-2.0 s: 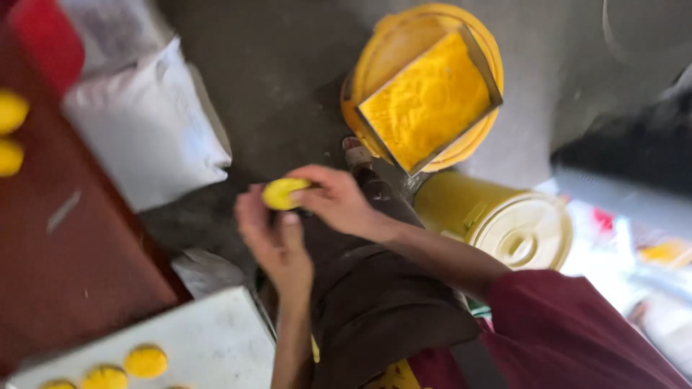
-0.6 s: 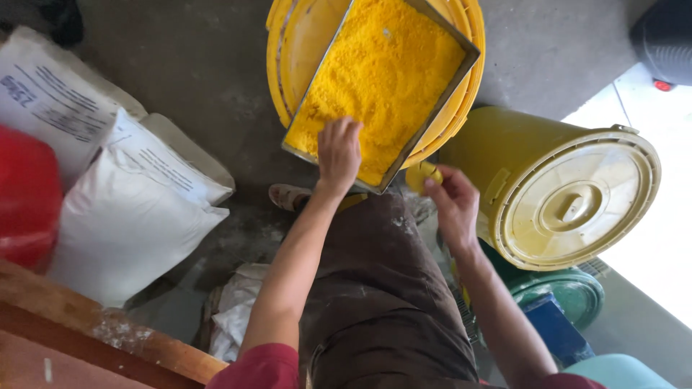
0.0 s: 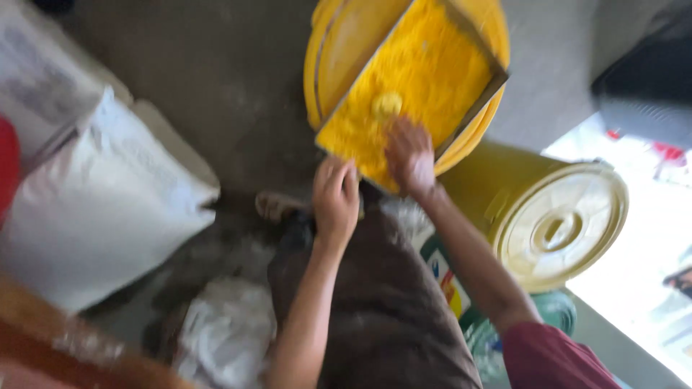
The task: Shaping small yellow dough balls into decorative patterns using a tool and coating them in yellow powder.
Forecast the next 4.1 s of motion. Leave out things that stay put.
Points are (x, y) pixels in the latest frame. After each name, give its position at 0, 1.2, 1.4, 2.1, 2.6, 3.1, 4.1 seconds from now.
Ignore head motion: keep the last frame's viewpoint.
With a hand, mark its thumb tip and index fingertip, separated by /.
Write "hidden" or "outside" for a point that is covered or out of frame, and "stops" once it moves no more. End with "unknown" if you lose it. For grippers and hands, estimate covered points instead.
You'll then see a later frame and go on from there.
notched yellow dough disc: (387, 105) (408, 150) (412, 149) (342, 225) (329, 365) (333, 378) (330, 380)
left hand: (353, 168)/(352, 160) (387, 161)/(386, 146) (386, 166)/(394, 151) (339, 251)/(335, 243) (336, 384)/(327, 382) outside outside
right hand: (396, 146)/(396, 130) (493, 118)/(418, 134) (502, 123)/(417, 135) (343, 238)/(334, 234) (324, 375)/(314, 376) (332, 375)/(319, 379) (306, 387)/outside

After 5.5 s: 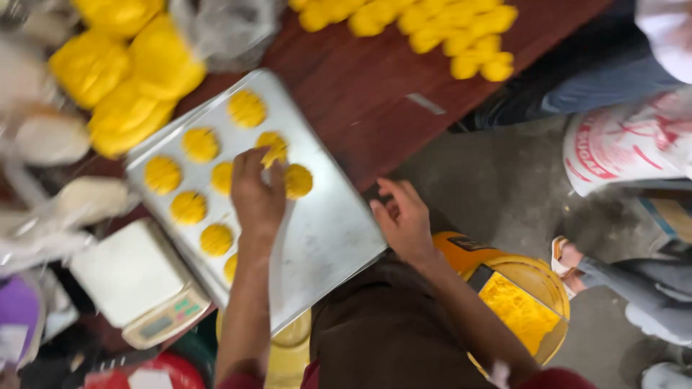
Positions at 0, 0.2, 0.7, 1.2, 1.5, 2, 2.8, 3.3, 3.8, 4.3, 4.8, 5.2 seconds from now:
small smooth yellow dough piece: (299, 3) (299, 3) (331, 21) (372, 115) (372, 107) (368, 107) (373, 111) (368, 107) (369, 106) (361, 106) (363, 109) (381, 115)
left hand: (281, 164)/(270, 147) (327, 132)/(326, 124) (340, 42)/(334, 9) (365, 131)/(368, 99) (366, 110)/(368, 97) (360, 115)/(367, 109) (357, 106)/(360, 89) (361, 108)/(364, 98) (359, 101)/(358, 92) (345, 110)/(346, 93) (350, 111)/(349, 89) (379, 117)/(377, 103)
right hand: (378, 203)/(382, 182) (442, 223)/(448, 208) (500, 280)/(503, 273) (386, 137)/(389, 112) (377, 110)/(376, 102) (376, 114)/(371, 103) (383, 112)/(385, 97) (377, 108)/(376, 98) (379, 111)/(378, 97) (366, 67)/(377, 45) (374, 55)/(376, 34) (423, 109)/(431, 102)

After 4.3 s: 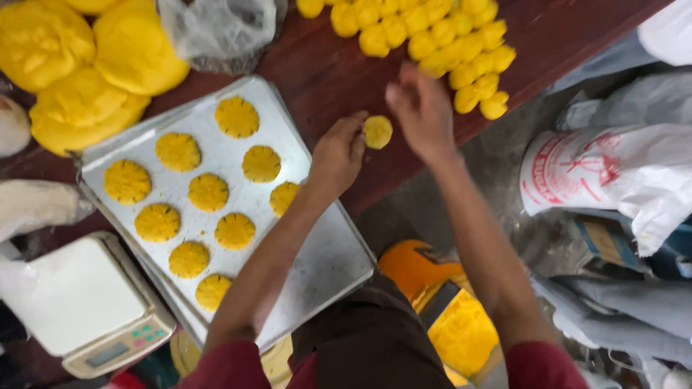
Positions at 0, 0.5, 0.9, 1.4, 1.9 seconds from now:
small smooth yellow dough piece: (376, 132) (376, 134) (395, 141) (400, 148) (393, 141)
left hand: (360, 135)/(364, 117) (365, 135)/(366, 112) (392, 143)/(392, 129) (406, 193)/(414, 152) (393, 137)/(390, 118)
right hand: (388, 92)/(401, 70) (398, 81)/(400, 58) (433, 138)/(442, 133) (436, 145)/(455, 141) (441, 147)/(456, 152)

